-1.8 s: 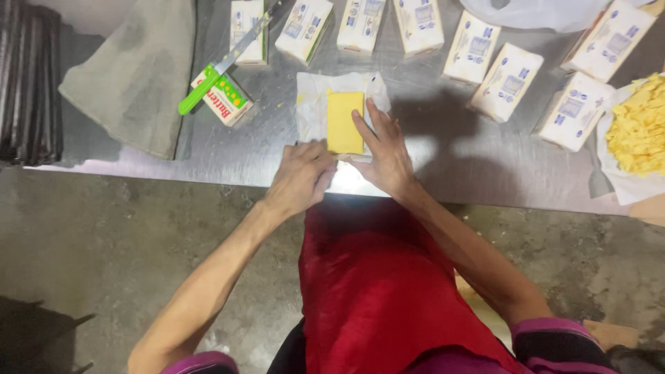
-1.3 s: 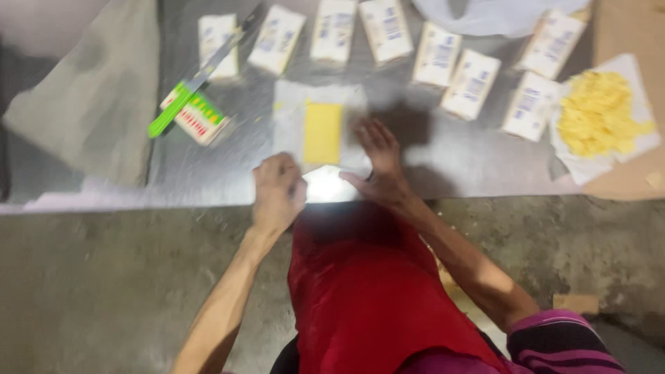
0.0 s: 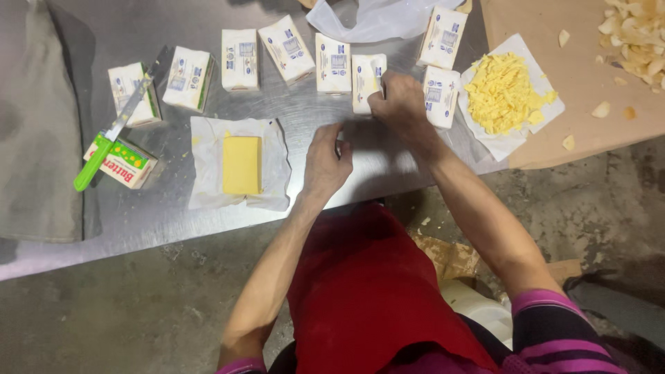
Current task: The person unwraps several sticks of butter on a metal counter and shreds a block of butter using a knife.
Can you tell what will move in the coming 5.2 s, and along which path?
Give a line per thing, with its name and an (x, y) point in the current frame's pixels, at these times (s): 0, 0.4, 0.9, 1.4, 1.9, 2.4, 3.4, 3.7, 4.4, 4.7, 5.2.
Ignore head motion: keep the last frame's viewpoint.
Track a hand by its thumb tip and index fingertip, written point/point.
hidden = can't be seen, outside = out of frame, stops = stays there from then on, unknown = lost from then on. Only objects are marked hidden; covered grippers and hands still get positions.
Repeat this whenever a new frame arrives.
butter block in white wrapper: (369, 83) (376, 137) (376, 144) (373, 153) (375, 158) (379, 159) (369, 138) (375, 131) (367, 138) (371, 139) (362, 136)
left hand: (347, 145)/(343, 125) (373, 155)/(360, 126) (362, 162)/(358, 138) (348, 162)/(338, 159) (358, 151)/(361, 122) (353, 139)/(370, 119) (353, 181)/(360, 142) (337, 166)/(340, 161) (344, 180)/(342, 179) (344, 185)/(340, 166) (341, 176)/(330, 154)
right hand: (376, 90)/(385, 86) (401, 150)/(403, 158) (395, 163)/(400, 171) (397, 165)/(403, 174) (393, 143)/(385, 131) (411, 134)/(403, 114) (380, 189)/(392, 142) (408, 160)/(413, 153) (396, 181)/(407, 179) (396, 197)/(398, 185) (426, 125)/(455, 92)

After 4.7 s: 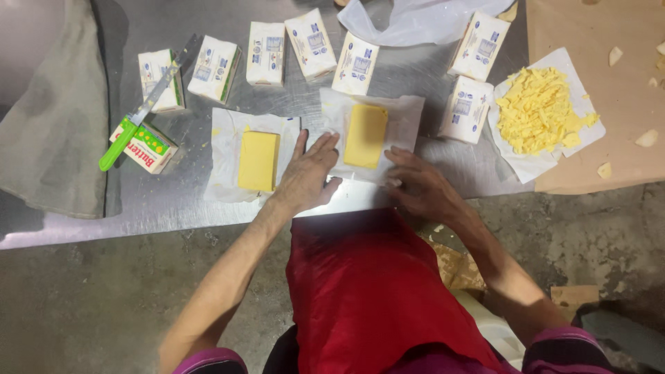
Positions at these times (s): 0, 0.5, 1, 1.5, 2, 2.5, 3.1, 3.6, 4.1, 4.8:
yellow butter block on white wrapper: (258, 160) (258, 160) (258, 160) (292, 163) (306, 158) (306, 158) (306, 158) (306, 158) (306, 158) (342, 154)
butter block in white wrapper: (366, 135) (356, 132) (378, 139) (391, 127) (391, 127) (391, 127) (391, 127) (373, 123) (224, 80) (154, 90)
wrapped white butter pack: (467, 109) (467, 109) (467, 109) (467, 109) (478, 84) (440, 40) (282, 37) stops
left hand: (336, 180)/(333, 161) (331, 172)/(321, 149) (242, 191)/(214, 180) (235, 144)/(227, 129) (271, 134)/(264, 121) (261, 175)/(262, 170) (272, 196)/(261, 198) (257, 190)/(255, 191) (248, 202)/(241, 195) (261, 180)/(261, 179)
right hand: (388, 197)/(391, 185) (426, 124)/(460, 91) (352, 129)/(357, 101) (328, 183)/(329, 163) (456, 101)/(503, 74) (426, 78)/(461, 6) (379, 75)/(388, 48) (379, 77)/(381, 68) (205, 40)/(194, 22) (365, 127)/(371, 121)

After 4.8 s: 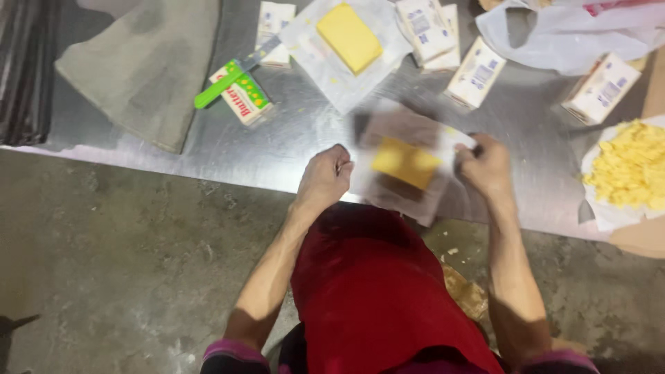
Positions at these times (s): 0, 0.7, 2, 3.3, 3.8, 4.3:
yellow butter block on white wrapper: (405, 163) (441, 175) (461, 191) stops
knife with green handle: (249, 62) (263, 68) (416, 206) (423, 210) (429, 211) (423, 203)
left hand: (340, 158)/(337, 157) (241, 103)/(242, 102) (414, 218)/(406, 229) (424, 224)/(414, 226) (420, 218)/(416, 230) (426, 210)/(412, 226)
right hand: (458, 150)/(462, 147) (436, 201)/(451, 162) (409, 123)/(406, 105) (423, 123)/(416, 98) (424, 125)/(414, 98) (427, 115)/(421, 88)

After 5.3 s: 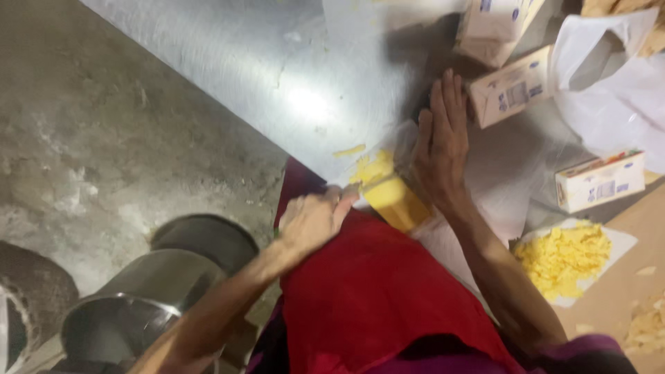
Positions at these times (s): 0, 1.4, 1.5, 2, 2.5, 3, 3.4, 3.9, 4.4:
knife with green handle: (359, 187) (371, 196) (369, 189) (369, 191) (381, 203) (386, 200) (380, 197) (387, 196) (388, 194)
left hand: (353, 199)/(334, 202) (362, 201)/(344, 214) (364, 206)/(344, 219) (363, 200)/(345, 214) (373, 217)/(355, 227) (382, 214)/(365, 225) (378, 207)/(362, 217) (384, 211)/(365, 220) (385, 206)/(367, 217)
right hand: (425, 114)/(436, 82) (404, 110)/(409, 83) (406, 111)/(411, 84) (412, 113)/(416, 80) (412, 120)/(417, 88) (412, 120)/(417, 89) (418, 113)/(422, 77) stops

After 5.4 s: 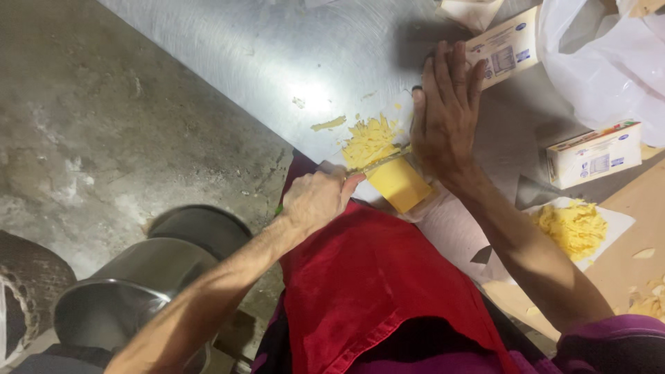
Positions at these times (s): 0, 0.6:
right hand: (420, 93)/(429, 63) (421, 91)/(433, 48)

